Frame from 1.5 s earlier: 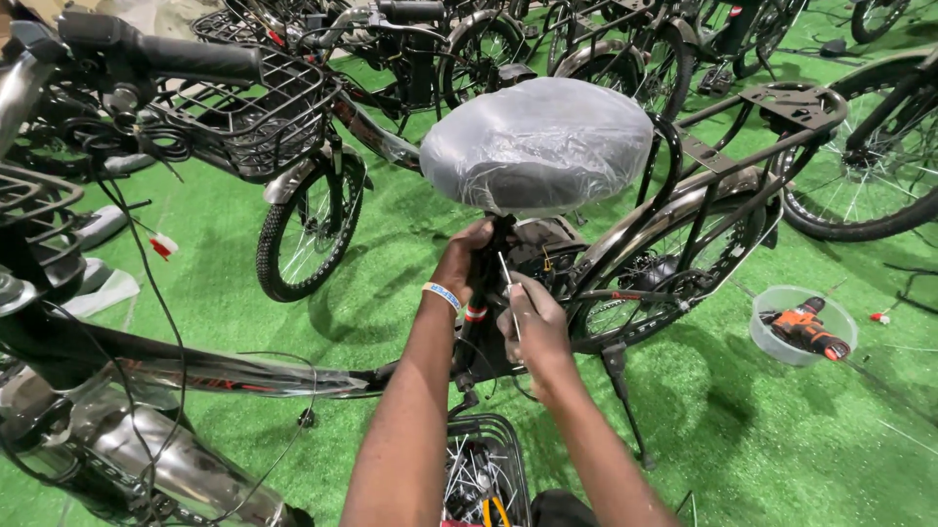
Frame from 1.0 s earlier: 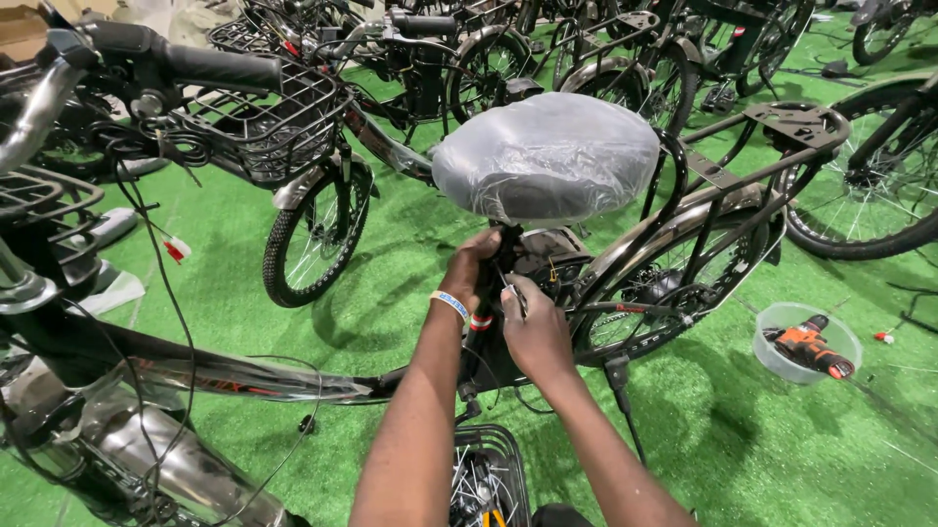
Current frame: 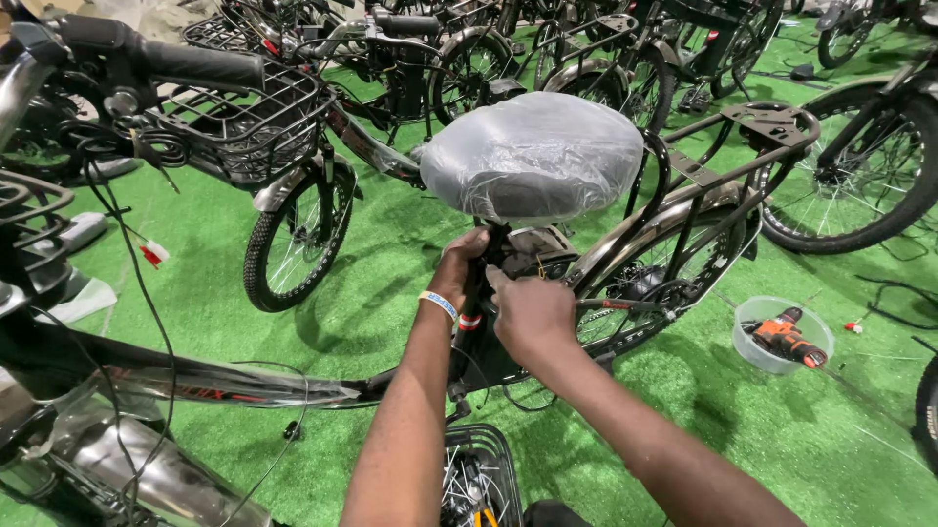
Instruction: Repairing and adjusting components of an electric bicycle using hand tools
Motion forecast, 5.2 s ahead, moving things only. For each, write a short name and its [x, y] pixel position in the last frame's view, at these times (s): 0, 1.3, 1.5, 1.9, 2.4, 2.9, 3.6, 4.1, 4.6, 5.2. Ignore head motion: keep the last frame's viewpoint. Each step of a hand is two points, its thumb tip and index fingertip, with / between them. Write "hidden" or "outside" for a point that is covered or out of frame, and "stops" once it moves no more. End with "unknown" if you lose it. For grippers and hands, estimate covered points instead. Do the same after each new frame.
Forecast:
right hand: [502, 299]/[493, 277] [507, 298]/[493, 281] [495, 299]/[492, 285] [498, 291]/[491, 275] [521, 280]/[509, 307] [497, 301]/[492, 280] [496, 298]/[485, 281] [507, 292]/[493, 287] [521, 298]/[501, 284] [498, 288]/[495, 270]

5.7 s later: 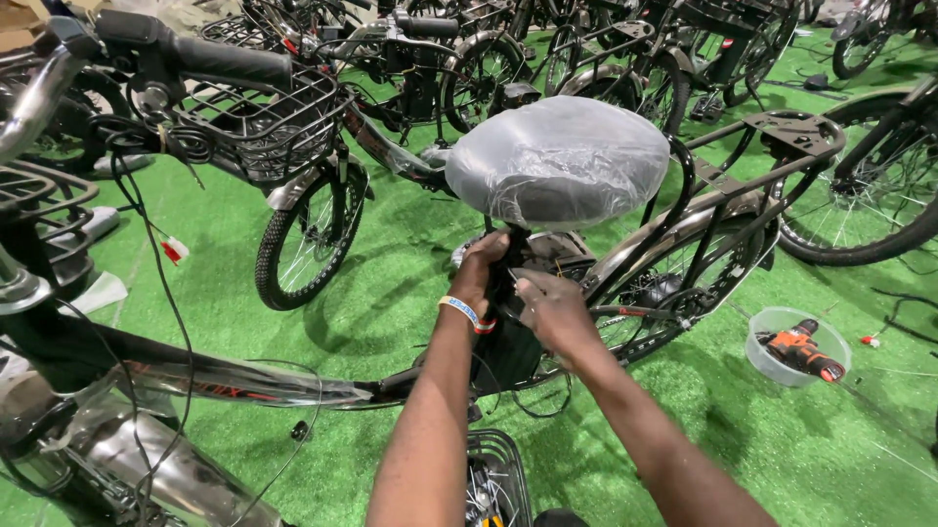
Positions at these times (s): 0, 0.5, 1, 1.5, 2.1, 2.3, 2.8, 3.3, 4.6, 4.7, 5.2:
silver hex key multi-tool: [517, 284] [517, 304] [517, 303] [515, 303] [514, 312] [530, 298] [533, 307] [526, 296] [517, 319] [526, 325] [525, 315]
right hand: [527, 284]/[517, 272] [531, 283]/[503, 282] [532, 294]/[518, 294] [508, 309]/[508, 290] [527, 317]/[515, 299] [532, 311]/[525, 292] [525, 313]/[519, 294] [526, 310]/[520, 291] [541, 305]/[511, 311] [543, 315]/[516, 295] [516, 313]/[515, 289]

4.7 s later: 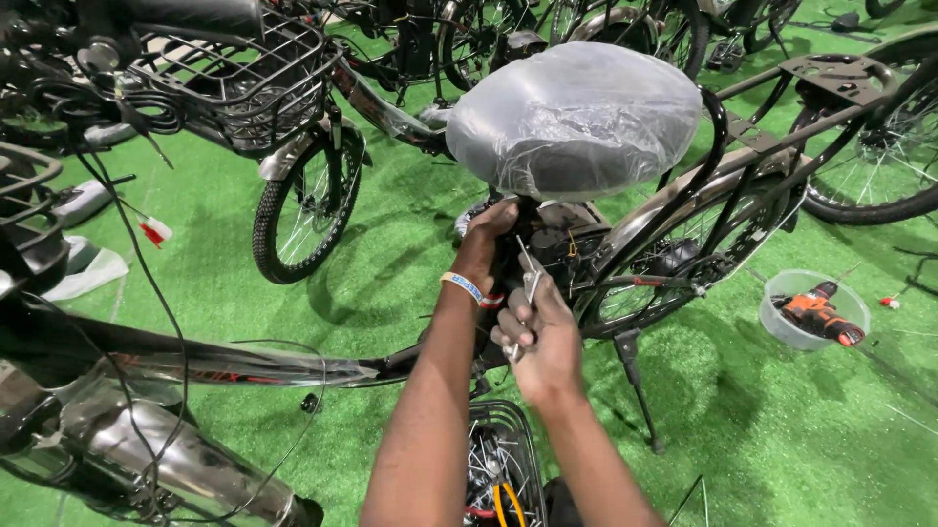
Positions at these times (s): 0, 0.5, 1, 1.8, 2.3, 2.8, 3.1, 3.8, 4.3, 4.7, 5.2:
silver hex key multi-tool: [531, 287] [529, 277] [518, 267] [526, 270] [524, 278] [529, 276] [535, 275] [530, 275] [536, 269] [541, 265] [524, 280]
right hand: [548, 275]/[520, 257] [520, 275]/[518, 250] [538, 272]/[524, 252] [548, 245]/[518, 233] [554, 264]/[533, 293] [562, 267]/[539, 294] [534, 273]/[529, 254] [530, 278]/[521, 246] [543, 280]/[523, 252] [521, 271]/[519, 253] [551, 269]/[526, 271]

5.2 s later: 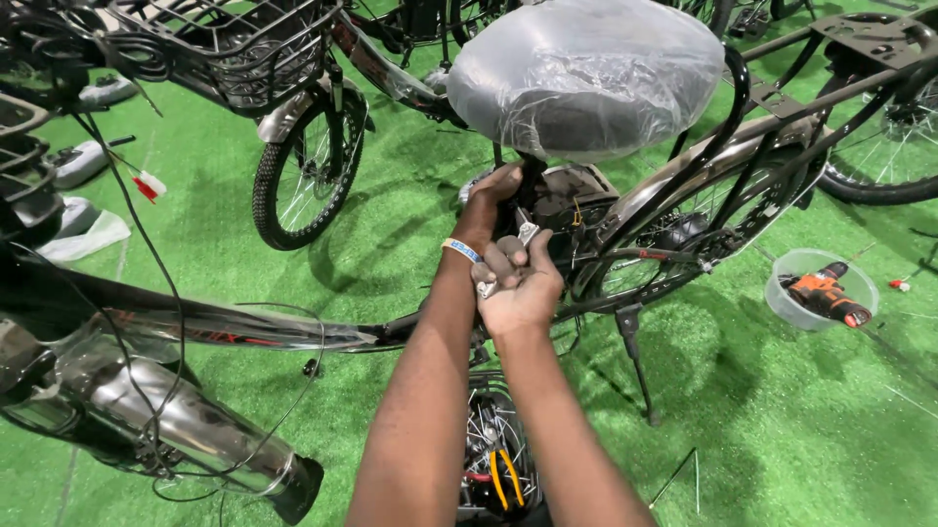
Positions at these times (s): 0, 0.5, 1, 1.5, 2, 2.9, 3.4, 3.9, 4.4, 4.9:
silver hex key multi-tool: [523, 237] [526, 230] [532, 258] [539, 239] [538, 223] [525, 231] [530, 240] [532, 236] [517, 230] [522, 234]
right hand: [551, 226]/[526, 228] [556, 215]/[521, 217] [548, 243]/[528, 228] [532, 242]/[526, 209] [530, 224]/[518, 214] [532, 234]/[524, 217] [518, 239]/[518, 217] [522, 237]/[521, 214] [522, 238]/[525, 232] [535, 224]/[520, 228]

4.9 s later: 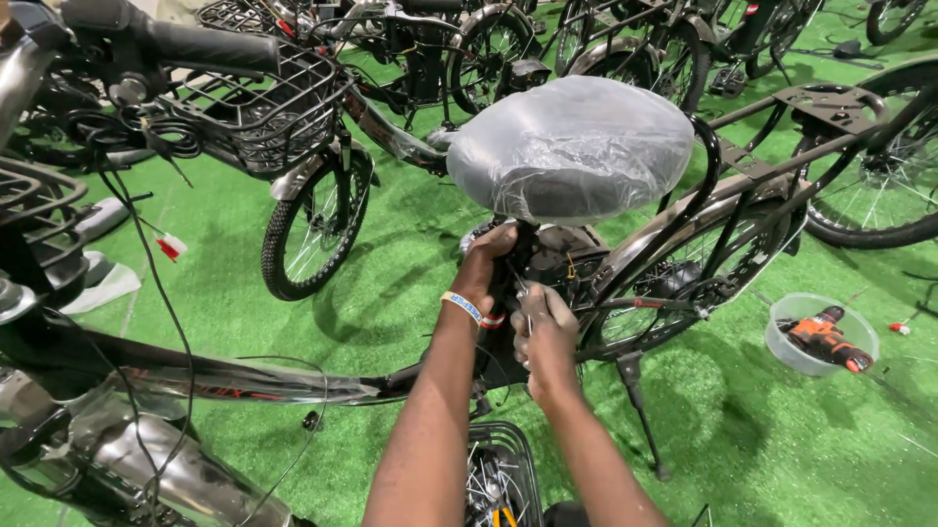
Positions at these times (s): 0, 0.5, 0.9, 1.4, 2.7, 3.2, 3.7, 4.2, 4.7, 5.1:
right hand: [536, 288]/[521, 290] [526, 303]/[525, 297] [535, 292]/[504, 307] [537, 288]/[534, 277] [544, 308]/[537, 300] [521, 307]/[527, 285] [524, 309]/[528, 286] [525, 303]/[541, 289] [539, 298]/[529, 297] [538, 295]/[527, 280]

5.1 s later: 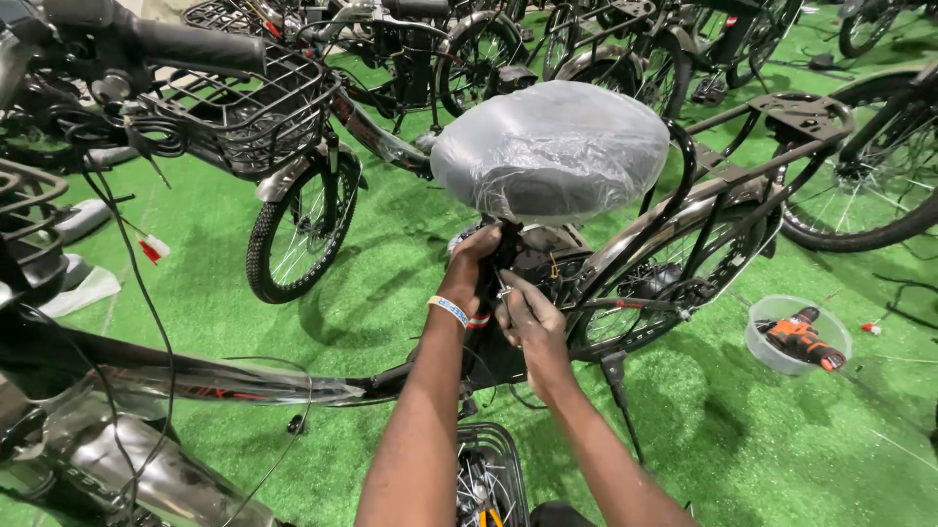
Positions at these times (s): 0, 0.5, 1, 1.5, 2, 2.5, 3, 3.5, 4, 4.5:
silver hex key multi-tool: [504, 291] [508, 301] [511, 298] [506, 291] [502, 291] [501, 285] [501, 305] [512, 285] [509, 301] [522, 286]
left hand: [496, 234]/[501, 225] [484, 232]/[494, 229] [489, 235]/[496, 226] [486, 237]/[494, 226] [485, 238]/[495, 227] [481, 237]/[491, 232] [489, 244]/[497, 231] [480, 255]/[486, 235] [496, 267]/[491, 243] [493, 267]/[488, 248]
right hand: [512, 290]/[502, 276] [501, 306]/[502, 281] [506, 301]/[504, 276] [503, 296]/[501, 273] [522, 298]/[511, 290] [499, 292]/[498, 272] [526, 288]/[502, 270] [513, 285]/[508, 271] [509, 306]/[494, 276] [522, 297]/[496, 276]

